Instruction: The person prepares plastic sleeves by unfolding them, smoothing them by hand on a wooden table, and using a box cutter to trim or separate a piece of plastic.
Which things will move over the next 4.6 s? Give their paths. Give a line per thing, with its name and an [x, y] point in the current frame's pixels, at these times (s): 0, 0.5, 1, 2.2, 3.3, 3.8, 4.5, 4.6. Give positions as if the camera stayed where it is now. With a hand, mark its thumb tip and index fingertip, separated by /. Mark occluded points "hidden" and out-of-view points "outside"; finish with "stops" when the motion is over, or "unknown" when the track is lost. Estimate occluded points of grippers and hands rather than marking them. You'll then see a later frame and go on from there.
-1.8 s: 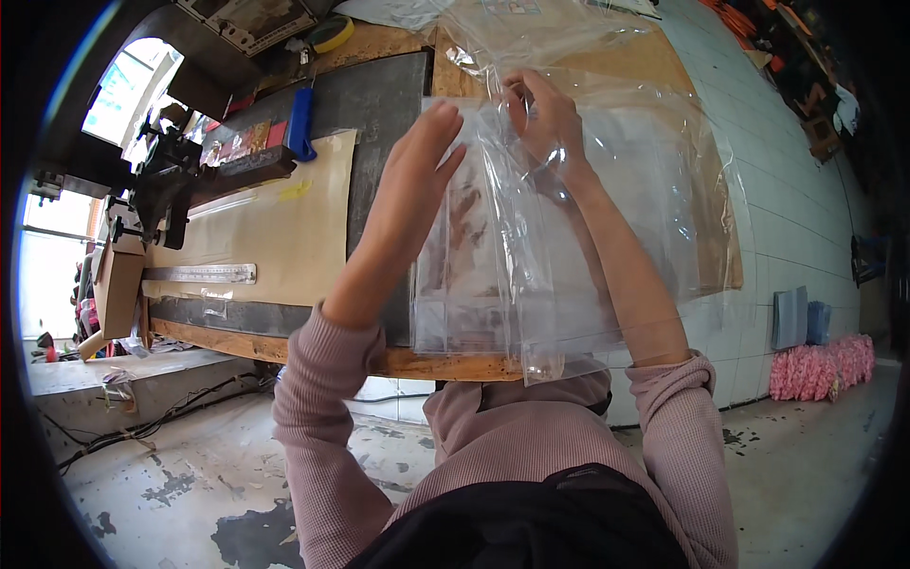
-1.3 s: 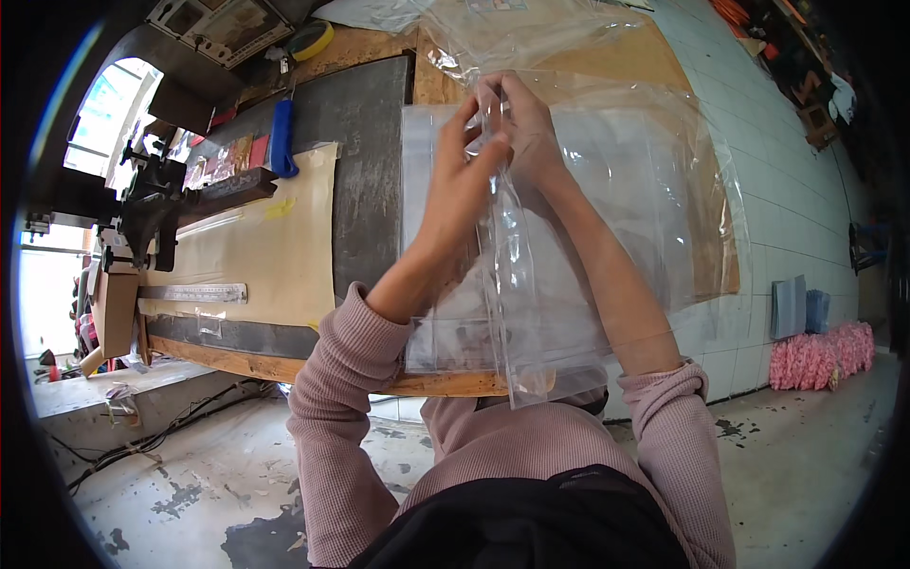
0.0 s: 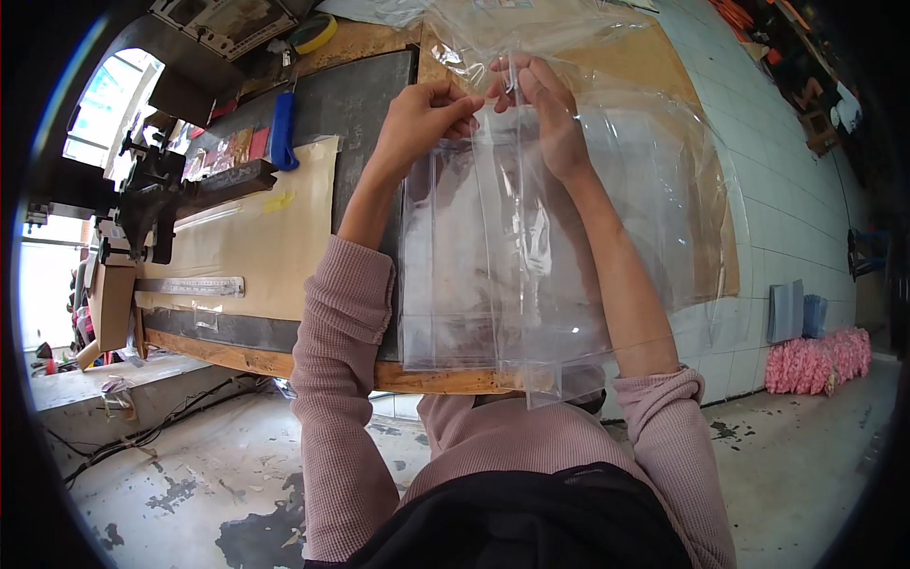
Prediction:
left hand: [481, 100]/[475, 109] [511, 127]/[495, 136] [498, 165]/[491, 171] [495, 112]/[488, 103] [486, 137]/[496, 115] [483, 127]/[474, 124] [502, 88]/[489, 115] [502, 88]/[487, 116]
right hand: [518, 71]/[495, 71] [493, 95]/[493, 99] [481, 109]/[493, 106] [511, 172]/[502, 142] [506, 118]/[504, 85] [507, 129]/[499, 88] [537, 461]/[531, 422] [519, 421]/[527, 346]

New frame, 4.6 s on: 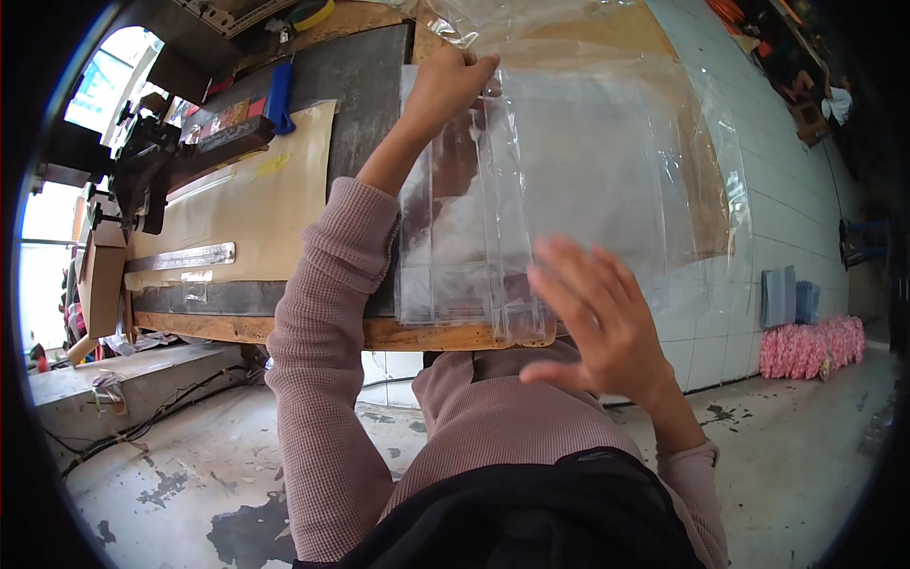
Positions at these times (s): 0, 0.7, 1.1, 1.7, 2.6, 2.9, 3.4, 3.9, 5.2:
clear plastic sleeve: [609, 185] [593, 189] [601, 186] [593, 192] [585, 195] [578, 189] [569, 200] [568, 202] [581, 206]
left hand: [497, 56]/[482, 83] [483, 75]/[468, 61] [527, 196]/[542, 138] [528, 199]/[546, 144] [528, 281]/[548, 170] [524, 278]/[532, 175] [535, 304]/[523, 204] [538, 312]/[532, 212] [547, 136]/[517, 94]
right hand: [523, 379]/[529, 294] [489, 347]/[503, 241] [491, 350]/[513, 243] [460, 51]/[460, 47] [460, 65]/[470, 60] [419, 54]/[444, 53] [416, 83]/[440, 88] [440, 98]/[445, 94] [613, 11]/[606, 20]

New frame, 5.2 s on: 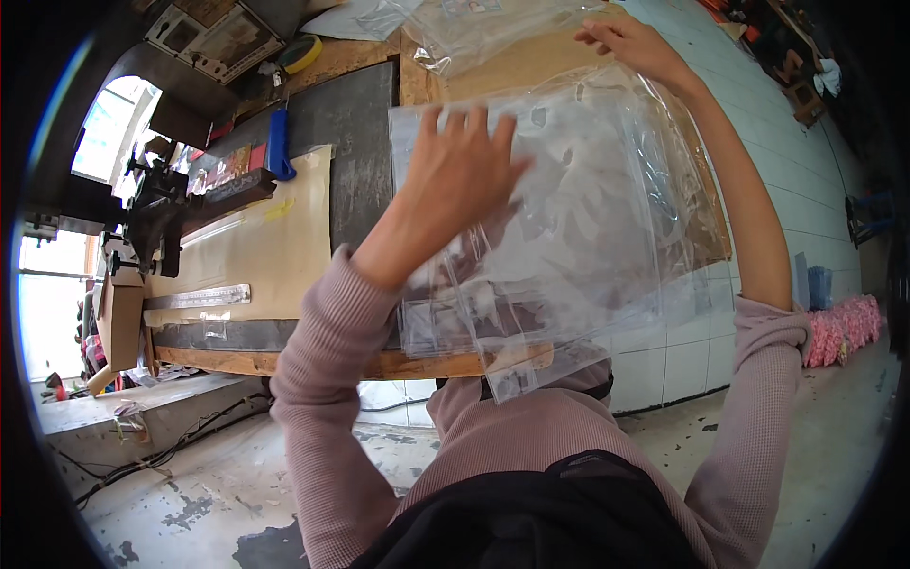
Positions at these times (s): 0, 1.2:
left hand: [530, 165]/[498, 126] [515, 133]/[489, 73]
right hand: [585, 25]/[581, 35] [667, 323]/[652, 291]

